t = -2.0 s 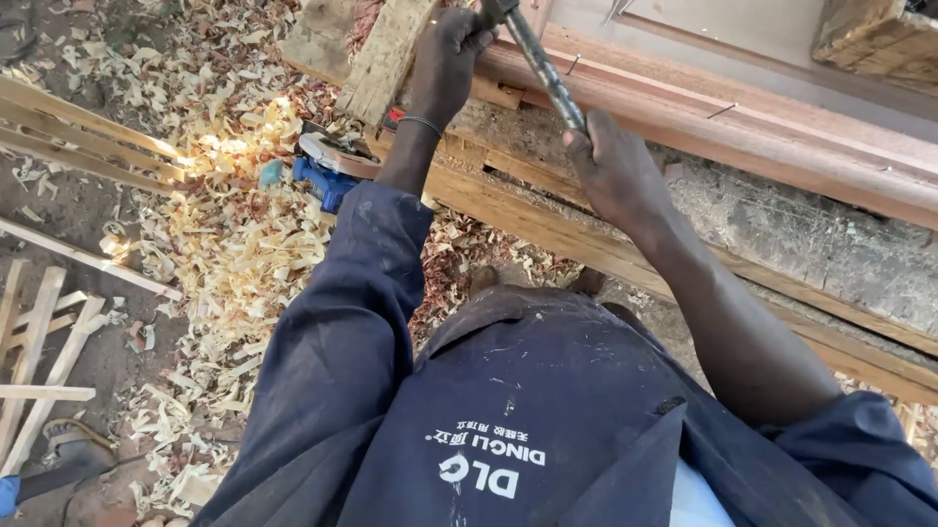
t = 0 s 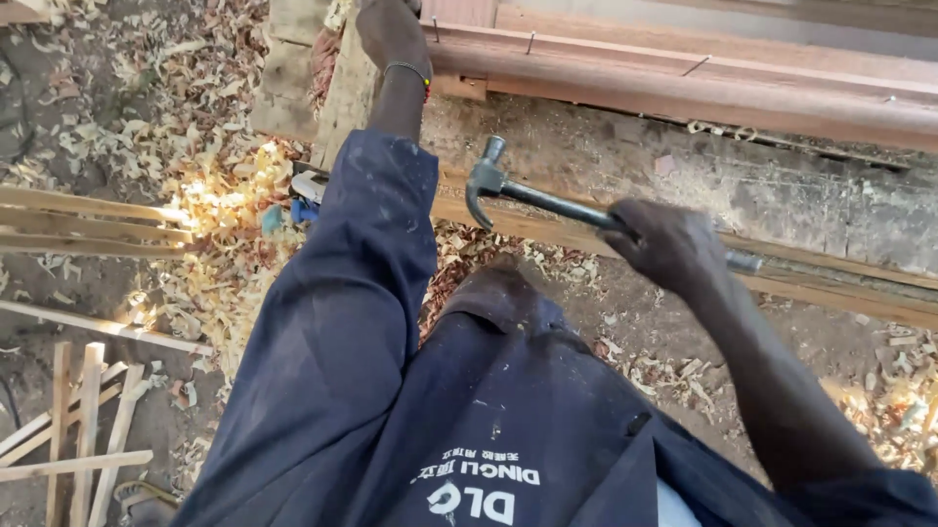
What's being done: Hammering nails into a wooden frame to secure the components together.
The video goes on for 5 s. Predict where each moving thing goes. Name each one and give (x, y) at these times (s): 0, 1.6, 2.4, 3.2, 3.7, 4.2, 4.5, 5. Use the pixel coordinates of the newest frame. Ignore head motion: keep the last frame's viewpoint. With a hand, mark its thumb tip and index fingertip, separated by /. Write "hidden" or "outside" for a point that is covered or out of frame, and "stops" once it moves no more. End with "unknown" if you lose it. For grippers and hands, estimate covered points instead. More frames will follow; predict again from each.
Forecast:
metal claw hammer: (575, 212) (698, 228) (552, 89) (573, 74) (523, 78) (520, 65) (588, 61) (595, 159)
left hand: outside/(406, 16) (653, 101)/(625, 42) (632, 46)/(629, 15) (629, 75)/(621, 63) (564, 38)/(553, 55) (652, 107)/(612, 57) (639, 93)/(615, 48) (652, 174)/(610, 113)
right hand: (605, 238)/(615, 230) (699, 281)/(685, 289) (580, 140)/(581, 168) (601, 102)/(609, 124) (589, 117)/(602, 133) (558, 131)/(580, 143) (599, 120)/(589, 159) (621, 221)/(618, 247)

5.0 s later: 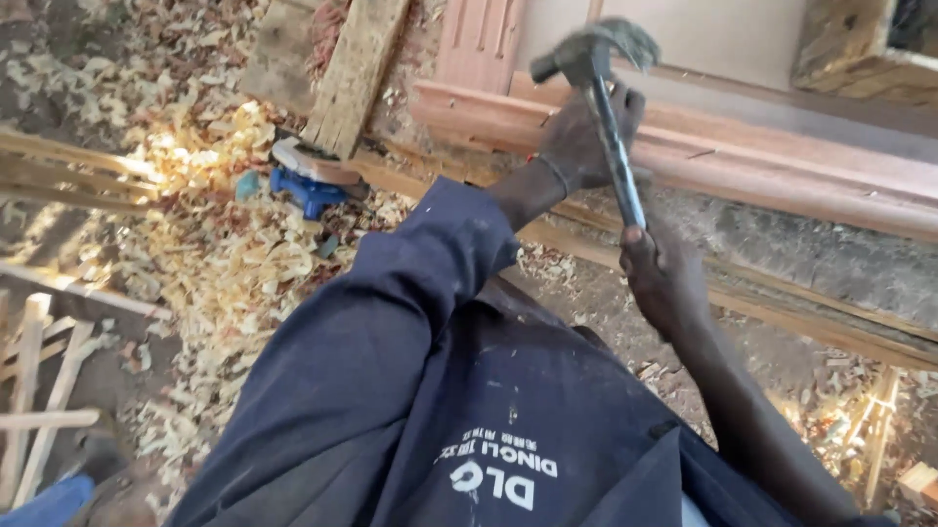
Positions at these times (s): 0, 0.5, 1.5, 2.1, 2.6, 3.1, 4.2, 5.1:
metal claw hammer: (617, 161) (544, 132) (742, 153) (920, 219) outside (706, 227) outside (745, 157)
left hand: (663, 183)/(630, 116) (657, 182)/(631, 112) (519, 55)/(517, 45) (509, 53)/(509, 43) (509, 53)/(505, 35) (553, 78)/(549, 50) (649, 184)/(665, 106) (660, 188)/(668, 101)
right hand: (636, 227)/(626, 251) (575, 198)/(592, 217) (731, 239)/(714, 257) (905, 259)/(846, 263) (863, 236)/(821, 231) (688, 301)/(667, 315) (862, 390)/(878, 401) (733, 199)/(728, 213)

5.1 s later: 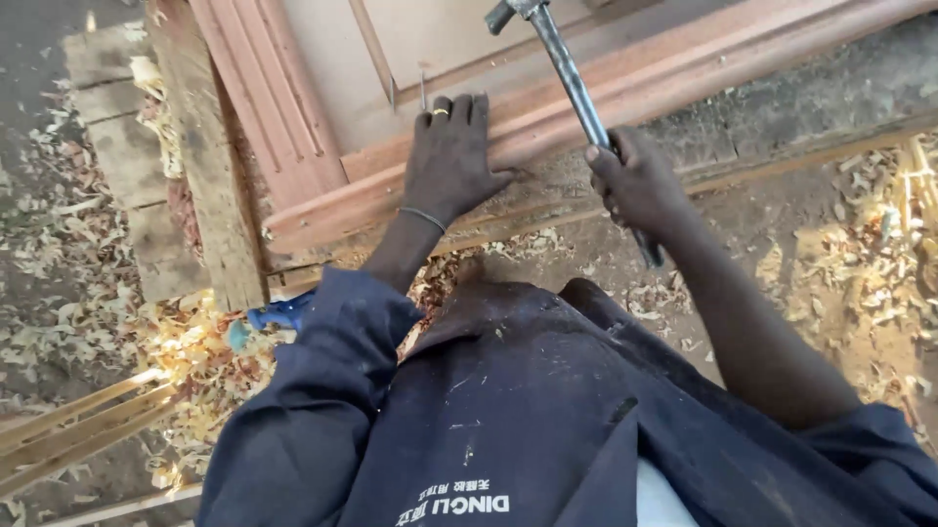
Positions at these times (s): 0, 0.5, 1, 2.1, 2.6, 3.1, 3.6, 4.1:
metal claw hammer: (577, 100) (563, 52) stops
long steel nail: hidden hidden hidden outside outside outside outside (646, 27)
left hand: (523, 172)/(480, 97) (498, 175)/(476, 90) (512, 173)/(472, 93) (512, 175)/(472, 101) (516, 167)/(474, 100) (524, 154)/(477, 94) (596, 104)/(538, 66) (666, 7)/(666, 19)
right hand: (587, 148)/(592, 160) (682, 18)/(676, 12) outside outside outside outside outside (666, 17)/outside

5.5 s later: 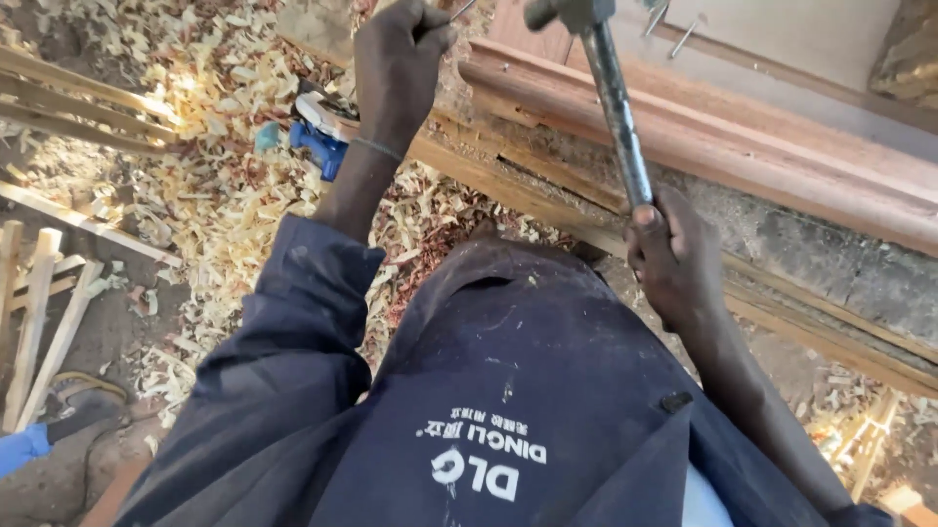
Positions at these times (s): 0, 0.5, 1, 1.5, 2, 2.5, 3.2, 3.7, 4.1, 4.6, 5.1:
metal claw hammer: (620, 124) (574, 124) (577, 139) (616, 126) (608, 143) (735, 95) (587, 125) (586, 143) (846, 204) (830, 81) (727, 108)
long steel nail: (460, 12) (459, 46) (469, 46) (497, 65) stops
left hand: (453, 32)/(454, 34) (443, 55)/(444, 61) (460, 50)/(445, 64) (468, 49)/(453, 68) (483, 63)/(456, 66) (476, 21)/(466, 58) (480, 50)/(464, 61) (465, 47)/(456, 53) (480, 62)/(467, 68) (478, 53)/(465, 63) (468, 64)/(466, 56)
right hand: (646, 206)/(631, 217) (591, 191)/(596, 208) (589, 208)/(595, 206) (616, 204)/(616, 227) (614, 219)/(623, 238) (700, 169)/(679, 179) (604, 191)/(608, 209) (593, 209)/(608, 221) (846, 229)/(784, 198) (750, 146)/(724, 153) (692, 202)/(666, 219)

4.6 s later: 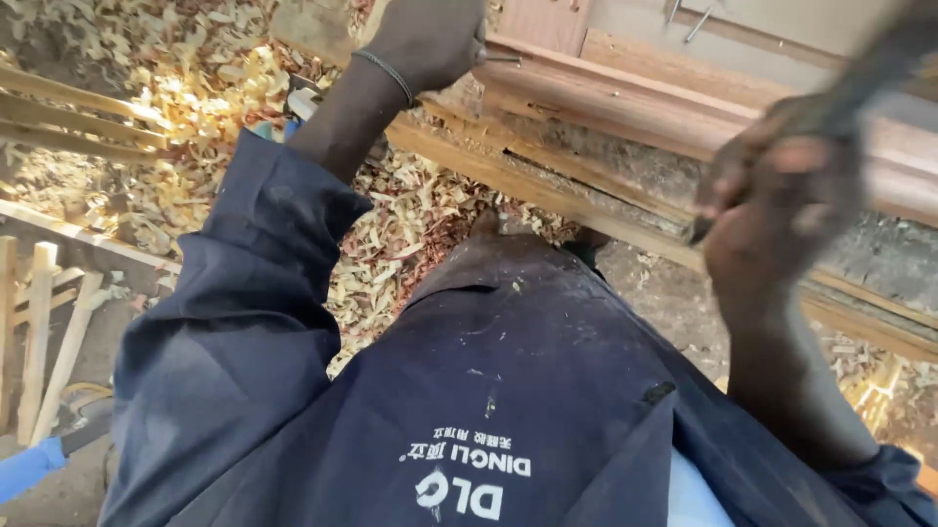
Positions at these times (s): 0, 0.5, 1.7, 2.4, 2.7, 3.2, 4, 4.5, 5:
metal claw hammer: (872, 73) (753, 99) (894, 223) (640, 192) (712, 174) (830, 180) (877, 224) (817, 261) (745, 230)
long steel nail: (501, 60) (501, 60) (577, 8) (587, 74) (593, 77) (595, 81) (703, 98) (755, 121) (764, 105)
left hand: (481, 46)/(468, 57) (472, 59)/(471, 52) (556, 14)/(561, 8) (575, 41)/(581, 27) (572, 50)/(581, 58) (588, 50)/(600, 49) (679, 81)/(702, 64) (727, 97)/(755, 96) (725, 95)/(752, 88)
right hand: (793, 148)/(760, 153) (720, 199)/(690, 216) (763, 276)/(734, 272) (636, 241)/(651, 236) (682, 239)/(665, 251) (776, 241)/(735, 252) (817, 289)/(768, 296) (790, 324)/(746, 333) (724, 282)/(705, 291)

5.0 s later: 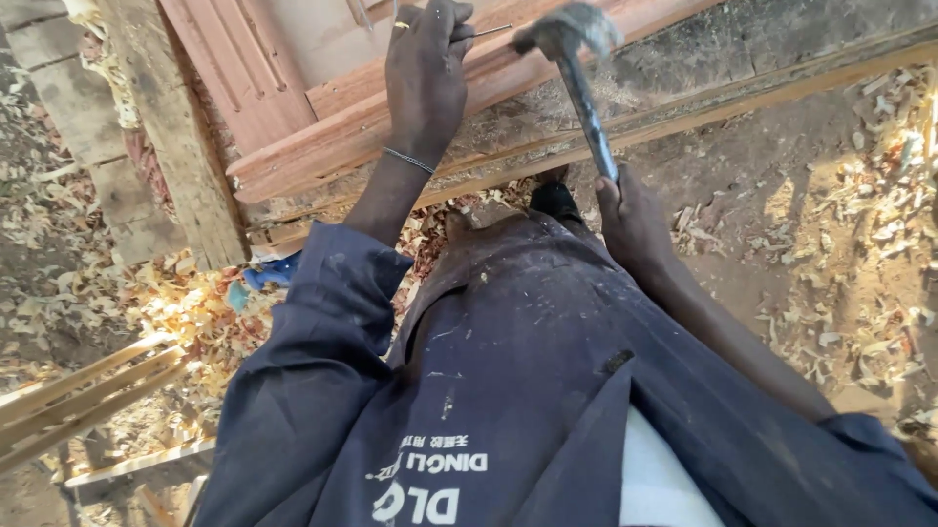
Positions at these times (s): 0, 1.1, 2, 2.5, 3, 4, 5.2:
metal claw hammer: (591, 124) (898, 109) (589, 125) (841, 78) (870, 2) (792, 54) outside
long steel nail: (491, 31) (509, 61) (502, 57) outside outside hidden outside
left hand: (457, 47)/(465, 29) (454, 79)/(493, 56) (473, 63)/(489, 62) (577, 6)/(575, 15) outside outside outside
right hand: (602, 184)/(604, 197) (769, 142)/(747, 161) (609, 182)/(613, 203) (804, 155)/(769, 181) (890, 75)/(843, 116) (804, 105)/(801, 120) (855, 75)/(822, 101)

